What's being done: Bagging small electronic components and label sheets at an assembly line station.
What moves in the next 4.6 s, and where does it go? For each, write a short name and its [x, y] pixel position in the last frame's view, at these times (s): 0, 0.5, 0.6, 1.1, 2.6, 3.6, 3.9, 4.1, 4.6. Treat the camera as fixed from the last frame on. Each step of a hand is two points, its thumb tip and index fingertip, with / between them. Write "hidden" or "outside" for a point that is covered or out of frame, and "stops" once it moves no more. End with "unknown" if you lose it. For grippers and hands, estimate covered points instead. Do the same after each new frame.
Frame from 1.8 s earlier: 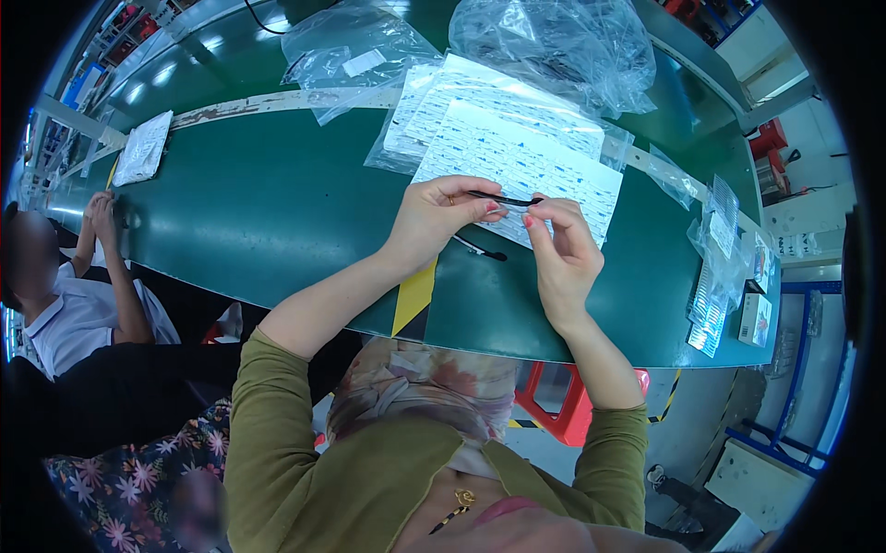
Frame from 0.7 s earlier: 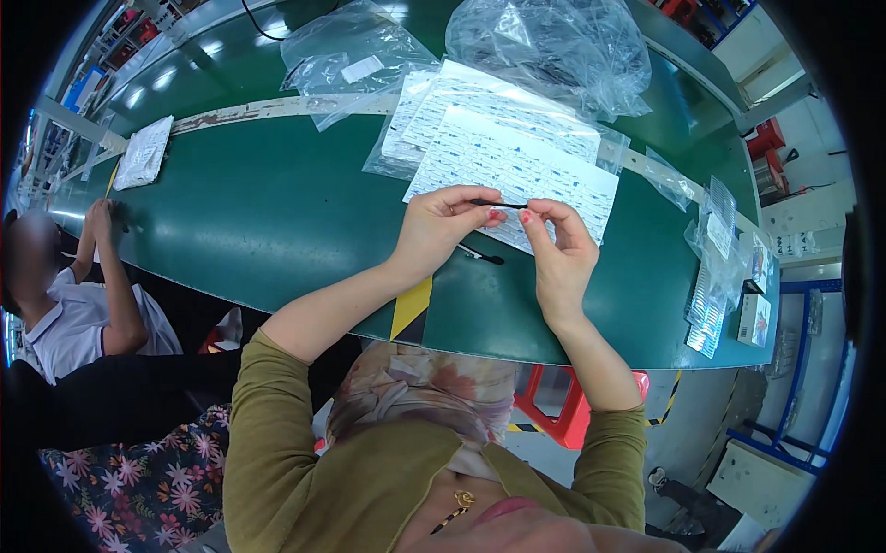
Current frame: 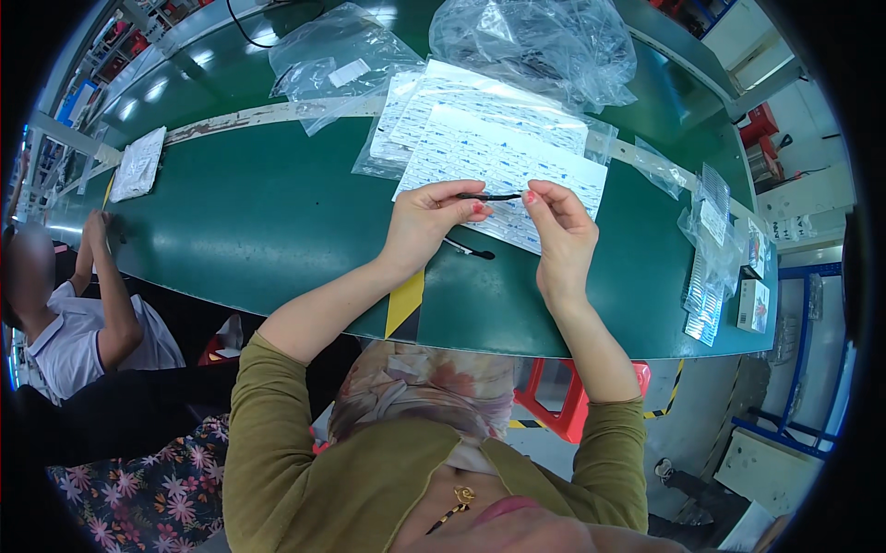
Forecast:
left hand: [473, 201]/[481, 186] [468, 196]/[476, 182] [473, 202]/[481, 188] [476, 212]/[486, 196] stops
right hand: [527, 196]/[530, 185] [525, 197]/[524, 185] [518, 201]/[516, 189] [509, 205]/[510, 195] [507, 211]/[504, 202] [506, 213]/[503, 204] unknown

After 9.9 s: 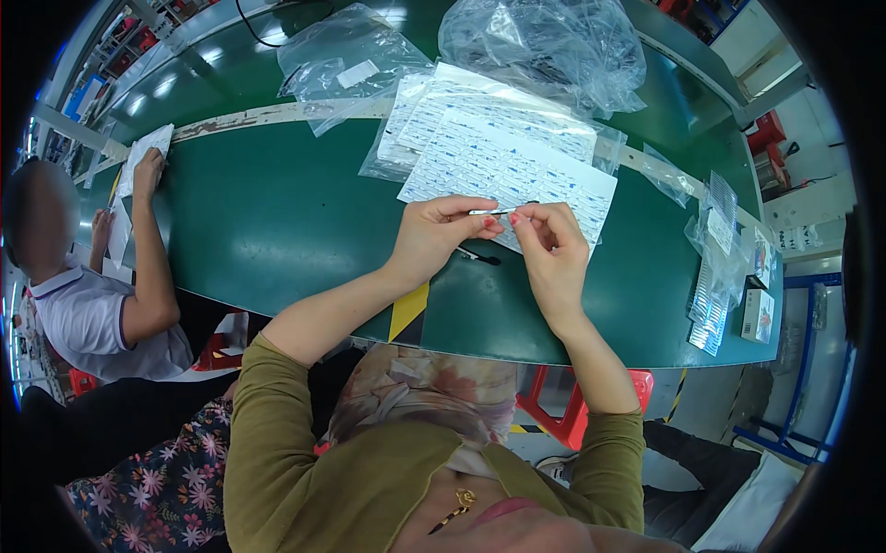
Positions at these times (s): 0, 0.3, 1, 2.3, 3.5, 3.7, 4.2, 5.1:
black and silver eyeglass temple arm: [503, 210] [503, 211] [504, 211] [494, 199] [490, 190] [491, 191] [495, 198] [493, 200]
left hand: [481, 217]/[494, 203] [481, 219]/[494, 204] [482, 219]/[495, 205] [473, 205]/[481, 194] [471, 196]/[478, 185] [471, 196]/[478, 185] [476, 201]/[482, 190] [475, 204]/[482, 186]
right hand: [516, 221]/[520, 213] [516, 218]/[520, 215] [516, 219]/[521, 217] [516, 222]/[528, 209] [535, 201]/[535, 191] [536, 199]/[536, 185] [535, 199]/[530, 180] [531, 201]/[523, 191]

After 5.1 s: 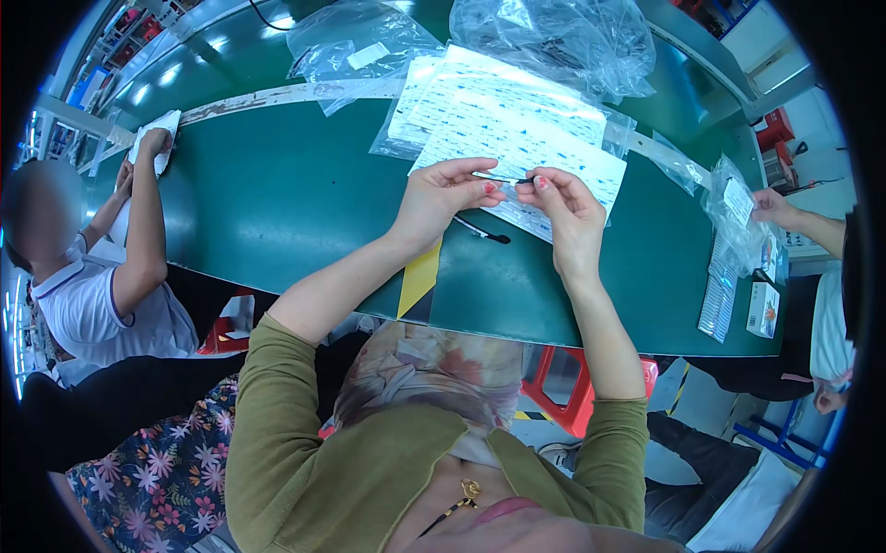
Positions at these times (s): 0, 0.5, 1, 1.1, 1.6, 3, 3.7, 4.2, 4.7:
right hand: [542, 181]/[534, 172] [544, 184]/[536, 173] [530, 191]/[532, 172] [523, 196]/[527, 174] [520, 200]/[523, 180] [535, 182]/[517, 173] [537, 184]/[522, 173] [528, 187]/[521, 176] [527, 192]/[522, 184]

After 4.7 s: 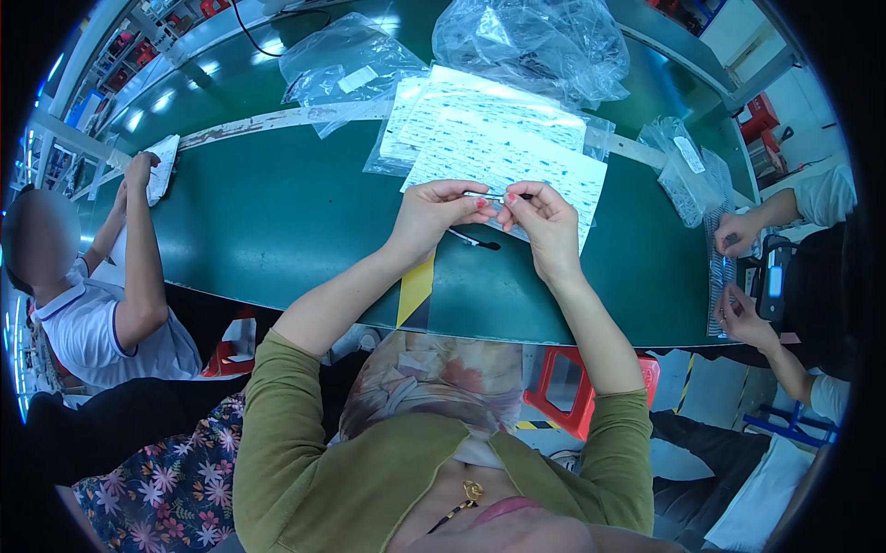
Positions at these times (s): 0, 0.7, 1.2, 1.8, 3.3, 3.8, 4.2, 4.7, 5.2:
black and silver eyeglass temple arm: [497, 196] [502, 194] [489, 203] [370, 217] [302, 207] stops
black and silver eyeglass temple arm: [473, 242] [473, 242] [471, 237] [304, 188] stops
white sheet of small blue labels: [507, 169] [507, 169] [507, 169] [507, 169] [507, 169] [507, 169] [507, 169] [496, 180] [543, 185]
stack of label sheets in clear sleeves: [485, 115] [485, 115] [485, 115] [485, 115] [485, 115] [485, 115] [485, 115] [495, 112] [547, 126]
red plastic stool: [568, 390] [568, 390] [568, 390] [568, 390] [568, 390] [603, 383] [605, 417] [611, 388] [594, 385]
left hand: [475, 198]/[484, 187] [444, 188]/[450, 170] [445, 236]/[444, 227] [287, 192]/[286, 191] [226, 200]/[232, 198] [465, 308]/[478, 262] [454, 334]/[470, 290] [399, 146]/[366, 114] [472, 161]/[443, 114]
right hand: [512, 199]/[507, 192] [514, 198]/[510, 187] [499, 211]/[495, 200] [376, 218]/[376, 209] [366, 273]/[356, 249] [545, 392]/[539, 394] [516, 352]/[512, 356] [567, 365]/[564, 367] [601, 194]/[628, 171]

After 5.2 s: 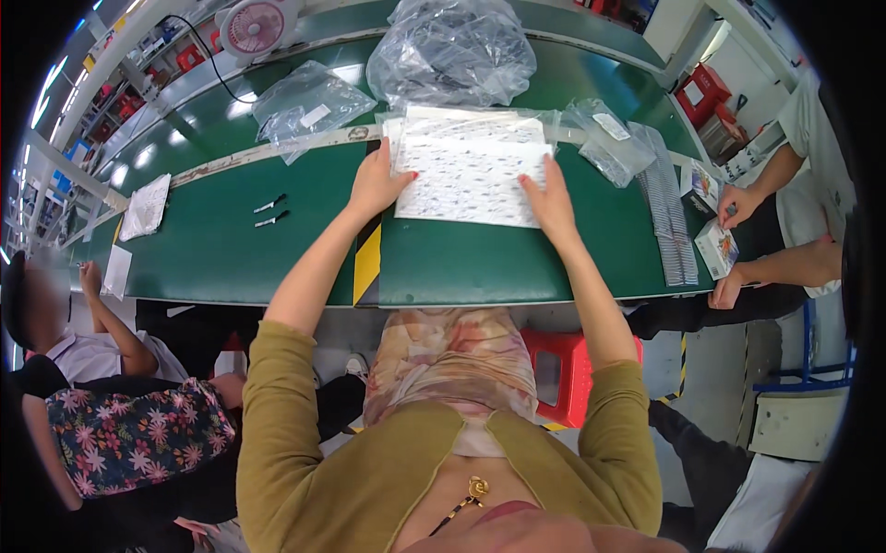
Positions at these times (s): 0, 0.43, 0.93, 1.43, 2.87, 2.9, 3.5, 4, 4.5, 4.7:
clear plastic bag with a white label: [310, 106] [310, 106] [310, 106] [310, 106] [283, 121] [277, 122] [293, 107] stops
black temple arm in a small clear bag: hidden hidden hidden hidden [458, 149] [454, 144] [471, 137] [452, 130] stops
left hand: [410, 174]/[383, 139] [443, 101]/[446, 89] [436, 93]/[432, 83] [410, 114]/[413, 104] [247, 137]/[248, 139] [241, 132]/[243, 133] [430, 132]/[438, 111] [451, 131]/[442, 113] [457, 126]/[458, 126] [459, 130]/[458, 131]
right hand: [523, 179]/[547, 156] [481, 105]/[460, 86] [468, 93]/[467, 89] [457, 96]/[458, 88] [469, 153]/[470, 147] [469, 145]/[470, 140] [483, 144]/[480, 132] [482, 123]/[475, 115] [479, 127]/[476, 128] [474, 132]/[472, 135]

